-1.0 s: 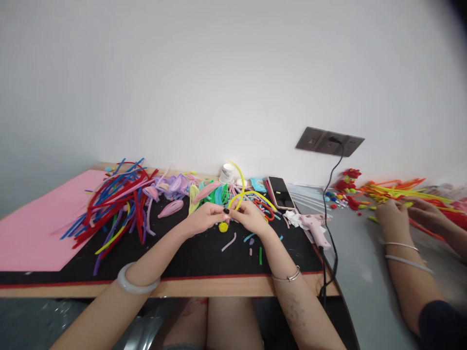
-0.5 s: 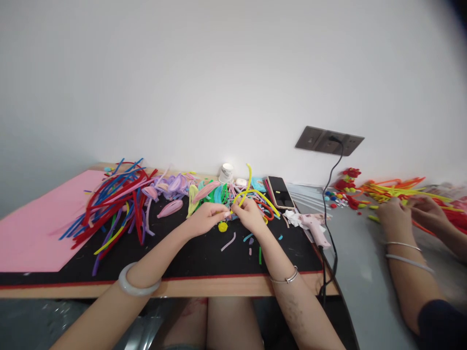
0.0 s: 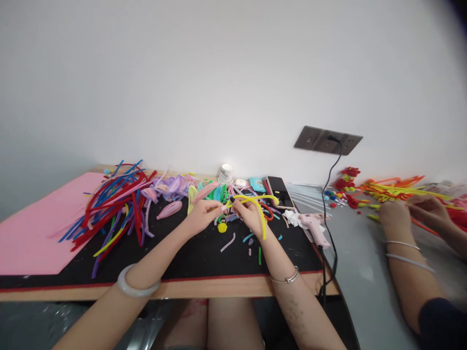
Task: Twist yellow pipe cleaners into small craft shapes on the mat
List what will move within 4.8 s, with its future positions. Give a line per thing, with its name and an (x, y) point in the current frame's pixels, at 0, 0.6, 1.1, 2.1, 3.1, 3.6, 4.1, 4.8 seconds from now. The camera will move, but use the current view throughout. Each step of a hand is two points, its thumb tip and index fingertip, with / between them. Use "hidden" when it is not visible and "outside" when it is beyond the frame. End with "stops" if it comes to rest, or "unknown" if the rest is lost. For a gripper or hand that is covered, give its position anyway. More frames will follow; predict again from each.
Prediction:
yellow pipe cleaner craft piece: (242, 198) (240, 200) (234, 199) (236, 203) (241, 203) (238, 196) (235, 195) (229, 192)
right hand: (234, 201)/(238, 212) (230, 207)/(223, 203) (232, 206)/(237, 213) (225, 214)/(229, 213) (231, 205)/(234, 214) (228, 211)/(221, 201) (232, 205)/(238, 213) (233, 206)/(240, 214)

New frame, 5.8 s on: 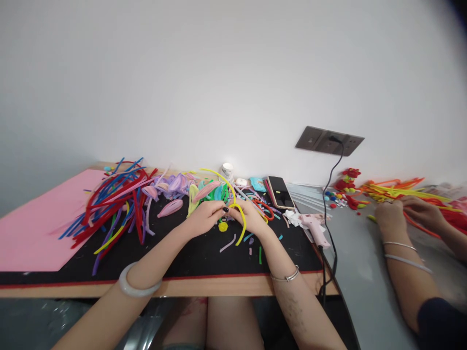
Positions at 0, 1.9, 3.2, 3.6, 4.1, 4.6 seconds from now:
right hand: (228, 210)/(230, 216) (230, 206)/(235, 214) (227, 212)/(229, 208) (232, 207)/(236, 214) (232, 204)/(235, 207) (230, 210)/(223, 200)

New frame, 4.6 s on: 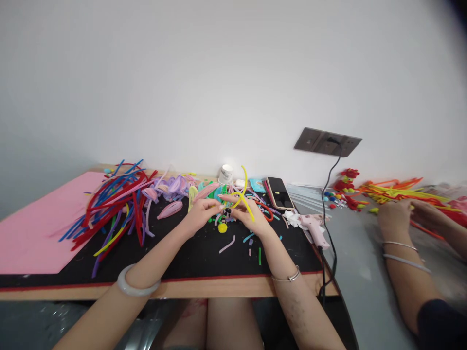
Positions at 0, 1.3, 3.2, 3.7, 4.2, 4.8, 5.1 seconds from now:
yellow pipe cleaner craft piece: (241, 197) (229, 200) (238, 198) (232, 199) (231, 199) (230, 204) (226, 206)
right hand: (230, 211)/(223, 201) (233, 209)/(230, 216) (233, 204)/(232, 202) (229, 209)/(220, 203) (230, 209)/(234, 216) (233, 211)/(237, 221) (234, 215)/(225, 217)

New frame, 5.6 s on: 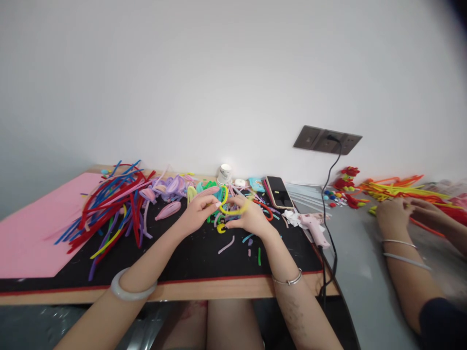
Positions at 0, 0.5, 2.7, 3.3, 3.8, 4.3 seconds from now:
yellow pipe cleaner craft piece: (225, 209) (237, 213) (235, 199) (230, 198) (227, 214) (236, 208)
left hand: (221, 204)/(218, 213) (228, 217)/(219, 223) (225, 212)/(225, 219) (221, 206)/(222, 211) unknown
right hand: (225, 226)/(225, 206) (224, 227)/(231, 215) (230, 207)/(238, 215) (228, 213)/(216, 204) (222, 227)/(220, 214) (224, 219)/(226, 217)

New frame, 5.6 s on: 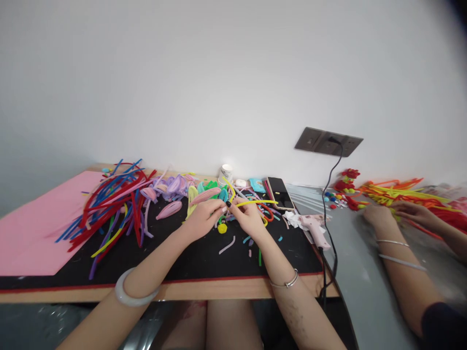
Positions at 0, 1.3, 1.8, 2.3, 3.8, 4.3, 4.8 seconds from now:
yellow pipe cleaner craft piece: (236, 202) (234, 198) (234, 198) (232, 204) (235, 206) (231, 198) (227, 189)
right hand: (231, 206)/(232, 214) (230, 207)/(236, 214) (231, 205)/(238, 214) (227, 216)/(228, 208) (232, 206)/(226, 206) (230, 210)/(223, 198) (238, 200)/(239, 196)

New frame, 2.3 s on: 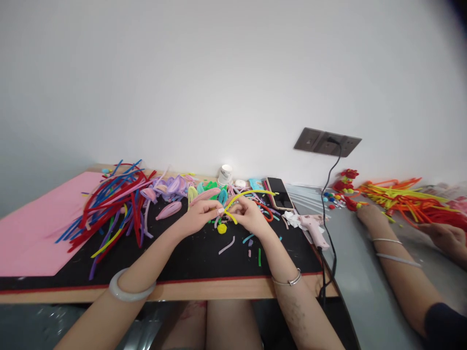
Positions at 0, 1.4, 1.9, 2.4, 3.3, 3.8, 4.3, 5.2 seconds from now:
yellow pipe cleaner craft piece: (231, 204) (234, 206) (231, 198) (227, 189) (233, 202) stops
right hand: (226, 216)/(227, 208) (232, 206)/(226, 206) (230, 210)/(222, 198) (237, 200)/(238, 196) (232, 211)/(228, 202) (230, 209)/(233, 211) (230, 209)/(234, 209) (231, 207)/(235, 208)

